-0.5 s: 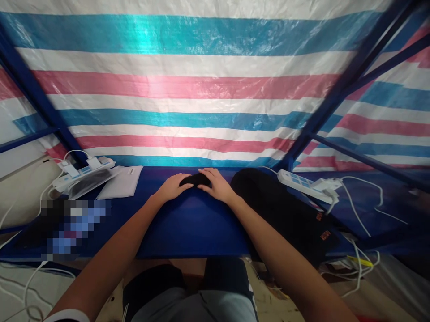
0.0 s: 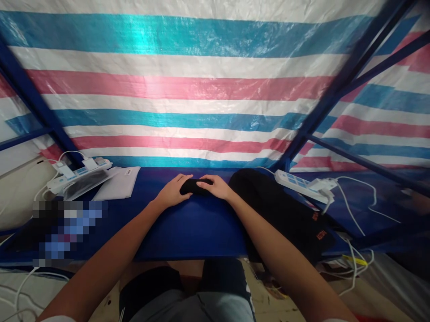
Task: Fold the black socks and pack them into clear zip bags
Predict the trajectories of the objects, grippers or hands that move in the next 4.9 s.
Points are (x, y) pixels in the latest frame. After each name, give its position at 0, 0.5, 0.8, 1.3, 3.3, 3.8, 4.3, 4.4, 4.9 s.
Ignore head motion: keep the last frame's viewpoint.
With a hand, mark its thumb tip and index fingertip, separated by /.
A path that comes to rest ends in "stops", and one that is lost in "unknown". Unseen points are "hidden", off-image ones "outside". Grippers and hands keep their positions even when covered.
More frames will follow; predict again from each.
black sock: (194, 185) (197, 183) (201, 177) (200, 179) (186, 185) (185, 183) (183, 185) (185, 183) (194, 183)
frosted zip bag: (119, 183) (119, 183) (118, 183) (160, 159) (198, 168) (198, 164) (194, 167) (193, 166) (201, 168)
left hand: (191, 194)/(193, 177) (185, 180)/(185, 173) (155, 174)/(146, 173) (162, 169)/(163, 165) (188, 263)/(181, 261) unknown
right hand: (199, 184)/(198, 183) (196, 191)/(196, 176) (202, 182)/(204, 172) (200, 184)/(202, 172) (188, 192)/(186, 177) (188, 189)/(186, 176) (187, 191)/(184, 178) (188, 189)/(185, 176) (194, 189)/(190, 175)

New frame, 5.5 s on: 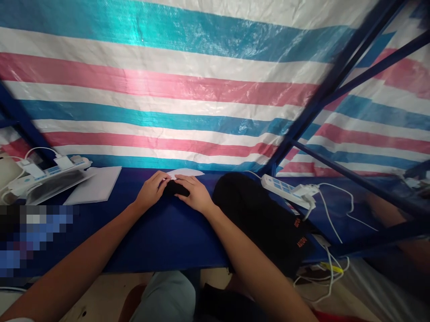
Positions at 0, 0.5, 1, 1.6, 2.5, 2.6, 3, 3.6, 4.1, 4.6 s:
black sock: (177, 188) (179, 187) (179, 184) (179, 185) (186, 181) (186, 182) (183, 183) (180, 181) (183, 181) (187, 180)
frosted zip bag: (183, 174) (181, 173) (173, 173) (176, 174) (173, 172) (171, 172) (173, 172) (166, 172) (169, 175) (171, 178)
left hand: (168, 181)/(172, 180) (169, 181)/(173, 179) (164, 176)/(165, 166) (165, 178)/(170, 176) (161, 177)/(164, 170) (161, 178)/(166, 173) (164, 179)/(167, 176) (155, 180)/(163, 169) (174, 190)/(180, 174) (172, 187)/(179, 175)
right hand: (176, 196)/(172, 182) (178, 193)/(175, 179) (183, 190)/(180, 175) (182, 191)/(180, 176) (190, 187)/(187, 174) (189, 187)/(186, 174) (187, 189)/(183, 175) (182, 187)/(184, 174) (184, 186)/(182, 174) (184, 186)/(188, 173)

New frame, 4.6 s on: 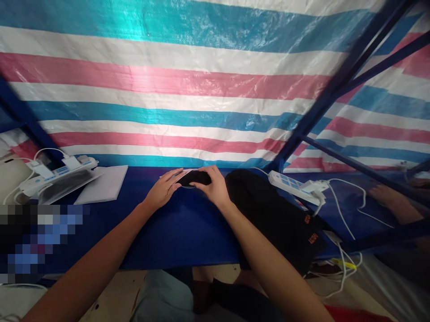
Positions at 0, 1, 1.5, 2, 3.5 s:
black sock: (195, 178) (189, 184) (189, 183) (182, 183) (181, 178)
left hand: (180, 185)/(187, 173) (185, 192)/(188, 177) (183, 189)/(191, 180) (174, 180)/(181, 175) (183, 186)/(187, 185)
right hand: (192, 184)/(197, 171) (197, 190)/(192, 179) (197, 186)/(191, 178) (191, 191)/(184, 177) (193, 183)/(190, 180)

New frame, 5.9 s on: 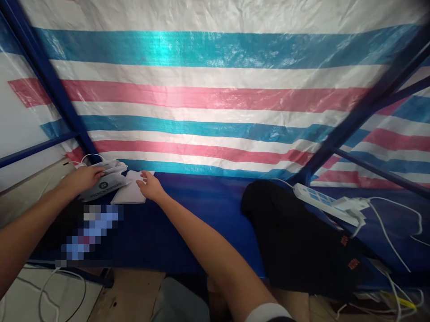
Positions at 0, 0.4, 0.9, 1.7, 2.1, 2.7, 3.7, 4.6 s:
black sock: (296, 231) (296, 231) (301, 230) (207, 230) (215, 235) (208, 214) (217, 238) (210, 209)
right hand: (136, 182)/(139, 170) (206, 186)/(207, 177) (254, 206)/(249, 198) (242, 305)/(223, 266) (258, 246)/(250, 231) (220, 194)/(218, 185) (193, 217)/(189, 198) (210, 202)/(214, 193)

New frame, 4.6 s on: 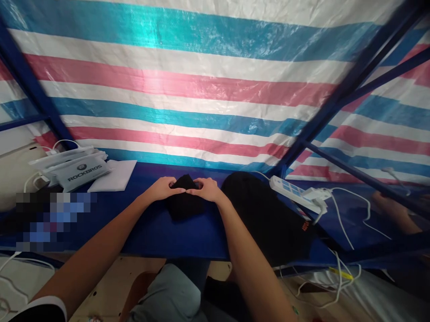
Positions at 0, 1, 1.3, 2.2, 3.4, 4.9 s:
black sock: (185, 197) (186, 181) (186, 177) (187, 180) stops
left hand: (185, 189)/(176, 190) (183, 191)/(187, 185) (186, 186)/(186, 185) (190, 188)/(189, 184) (186, 178)/(187, 177) (187, 187)/(184, 172)
right hand: (188, 191)/(194, 183) (192, 194)/(192, 190) (194, 184)/(193, 185) (192, 189)/(189, 181) (191, 177)/(192, 179) (197, 175)/(193, 179)

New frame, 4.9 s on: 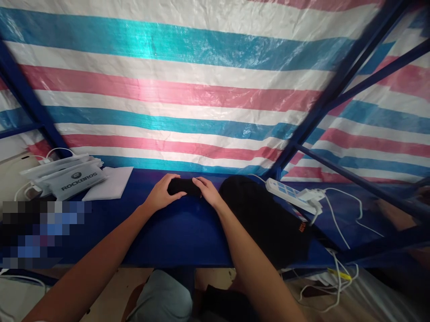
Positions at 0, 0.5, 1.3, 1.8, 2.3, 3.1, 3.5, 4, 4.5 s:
black sock: (185, 187) (185, 187) (184, 185) (195, 178) (196, 179) (186, 186) (186, 186) (182, 193) (183, 190)
frosted zip bag: (112, 183) (112, 183) (112, 183) (111, 182) (118, 178) (178, 176) (183, 174) (183, 175) (178, 176)
left hand: (184, 193)/(181, 178) (187, 196)/(183, 179) (179, 185)/(180, 176) (150, 179)/(137, 179) (145, 175)/(137, 174) (163, 176)/(167, 177) (171, 178)/(172, 169) (175, 183)/(179, 182) (175, 183)/(180, 182)
right hand: (194, 180)/(191, 184) (191, 182)/(192, 176) (186, 195)/(188, 177) (195, 184)/(200, 174) (195, 184)/(200, 174) (188, 194)/(189, 179) (187, 194)/(184, 178) (182, 200)/(175, 184) (184, 197)/(178, 183)

